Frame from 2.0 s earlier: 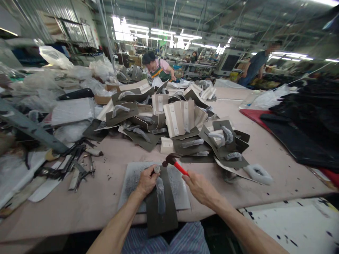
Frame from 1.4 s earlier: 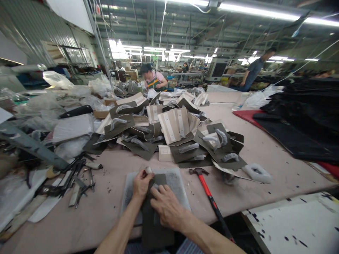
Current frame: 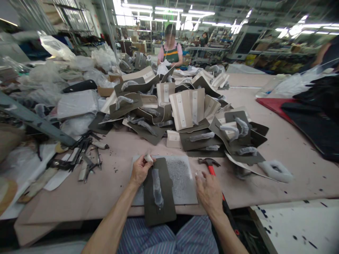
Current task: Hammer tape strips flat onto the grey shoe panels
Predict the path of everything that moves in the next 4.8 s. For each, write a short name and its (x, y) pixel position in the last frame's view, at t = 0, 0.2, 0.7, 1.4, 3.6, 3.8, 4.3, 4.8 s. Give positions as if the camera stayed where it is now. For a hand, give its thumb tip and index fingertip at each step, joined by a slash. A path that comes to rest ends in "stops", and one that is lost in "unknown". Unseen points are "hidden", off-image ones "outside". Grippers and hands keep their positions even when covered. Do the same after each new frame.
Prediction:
red-handled claw hammer: (214, 176) (216, 182) (215, 187) (171, 171) (218, 190) stops
small metal cylinder punch: (148, 159) (150, 159) (154, 162) (155, 164) (134, 157) (138, 157) (157, 164) (160, 166)
grey panel with wrapped handle: (200, 139) (200, 139) (200, 139) (200, 139) (170, 182) (163, 198) (162, 197) (164, 200)
left hand: (153, 160)/(152, 157) (154, 161)/(153, 157) (156, 165)/(157, 160) (156, 166)/(159, 161) (141, 156)/(136, 154) (145, 157)/(142, 155) (162, 168)/(160, 163) (163, 170)/(163, 165)
right hand: (199, 177)/(202, 174) (214, 183)/(220, 182) (208, 179)/(209, 184) (178, 168)/(181, 174) (177, 166)/(176, 168) (165, 191)/(162, 190) (166, 196)/(161, 187) (178, 187)/(176, 180)

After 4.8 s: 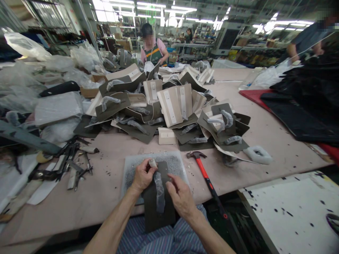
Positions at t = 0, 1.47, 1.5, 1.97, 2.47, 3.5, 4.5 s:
red-handled claw hammer: (207, 179) (190, 175) (193, 176) (210, 180) (210, 180) (204, 179) (182, 163)
small metal cylinder punch: (153, 163) (155, 166) (155, 167) (152, 164) (136, 154) (152, 158) (156, 160)
grey panel with wrapped handle: (159, 196) (158, 201) (158, 200) (158, 202) (163, 195) (164, 189) (165, 189)
left hand: (156, 167)/(155, 163) (157, 170)/(159, 168) (157, 171)/(159, 168) (156, 168)/(155, 164) (142, 158)/(137, 153) (157, 162)/(156, 159) (158, 165)/(159, 160)
right hand: (171, 181)/(169, 174) (193, 180)/(194, 185) (195, 179)/(196, 184) (166, 195)/(157, 188) (156, 177)/(159, 173) (199, 172)/(201, 176) (184, 168)/(186, 173)

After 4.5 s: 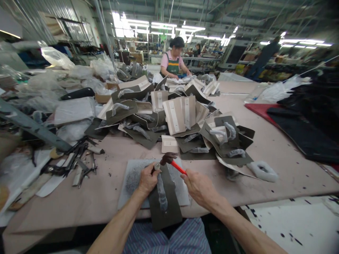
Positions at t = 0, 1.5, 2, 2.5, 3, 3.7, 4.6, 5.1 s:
red-handled claw hammer: (182, 171) hidden hidden (202, 188) (202, 188) (205, 182) (189, 151) (188, 169)
small metal cylinder punch: (157, 167) hidden hidden (121, 180) (148, 162) (151, 163) (156, 166) (156, 167)
grey panel with wrapped handle: (141, 134) (134, 135) (141, 156) (152, 188) (156, 199) (158, 196) stops
right hand: (183, 177)/(186, 182) (137, 139)/(139, 136) unknown

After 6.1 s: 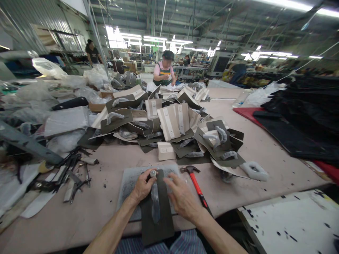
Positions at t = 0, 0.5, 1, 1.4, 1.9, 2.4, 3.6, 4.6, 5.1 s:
red-handled claw hammer: (198, 189) (198, 189) (198, 189) (198, 189) (198, 189) (195, 193) (177, 179) (195, 186) (195, 186)
small metal cylinder punch: (153, 174) (127, 156) (138, 171) (140, 173) (143, 175) (141, 173) (145, 175) (137, 173) (134, 172)
grey panel with wrapped handle: (156, 207) (148, 205) (146, 211) (145, 207) (146, 208) (147, 209) (147, 209) hidden hidden
left hand: (155, 177)/(157, 170) (136, 157)/(132, 154) (143, 172)/(142, 169) (143, 173)/(143, 171) (146, 177)/(146, 174) (146, 175)/(144, 174) (147, 180)/(148, 176) unknown
right hand: (174, 193)/(166, 181) (157, 192)/(155, 188) (146, 189)/(148, 185) (146, 204)/(147, 190) (158, 197)/(156, 189) (194, 197)/(197, 198) (179, 184)/(182, 191) unknown

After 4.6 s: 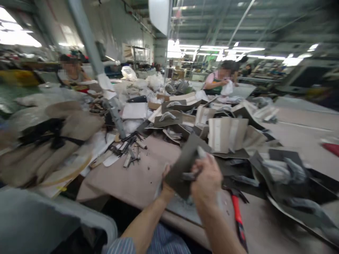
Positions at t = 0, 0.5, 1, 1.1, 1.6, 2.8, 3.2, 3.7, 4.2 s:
red-handled claw hammer: (237, 212) (237, 212) (237, 212) (237, 212) (237, 212) (241, 217) (221, 181) (218, 186) (240, 198)
small metal cylinder punch: (177, 169) (174, 167) (175, 166) (174, 166) (173, 165) (186, 167) (188, 169) stops
grey panel with wrapped handle and cream backing: (208, 159) (208, 159) (217, 155) (215, 157) (185, 197) stops

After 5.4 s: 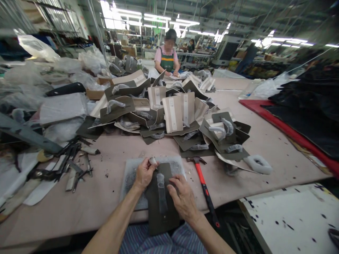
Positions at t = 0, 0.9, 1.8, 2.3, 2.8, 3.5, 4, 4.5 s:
red-handled claw hammer: (203, 183) (202, 180) (182, 178) (198, 165) (206, 180) stops
small metal cylinder punch: (153, 161) (158, 164) (160, 173) (160, 166) (154, 163) (147, 158) (145, 158) (155, 157)
grey panel with wrapped handle and cream backing: (162, 198) (163, 196) (163, 202) (164, 188) hidden hidden hidden hidden
grey panel with wrapped handle and cream backing: (234, 164) (234, 164) (234, 164) (234, 164) (234, 164) (235, 163) (196, 160) (164, 193)
left hand: (157, 163)/(156, 162) (160, 167)/(161, 165) (161, 172)/(163, 170) (163, 170)/(162, 165) unknown
right hand: (171, 185)/(168, 182) (197, 178)/(199, 181) (186, 178)/(188, 183) (188, 176)/(188, 171) unknown

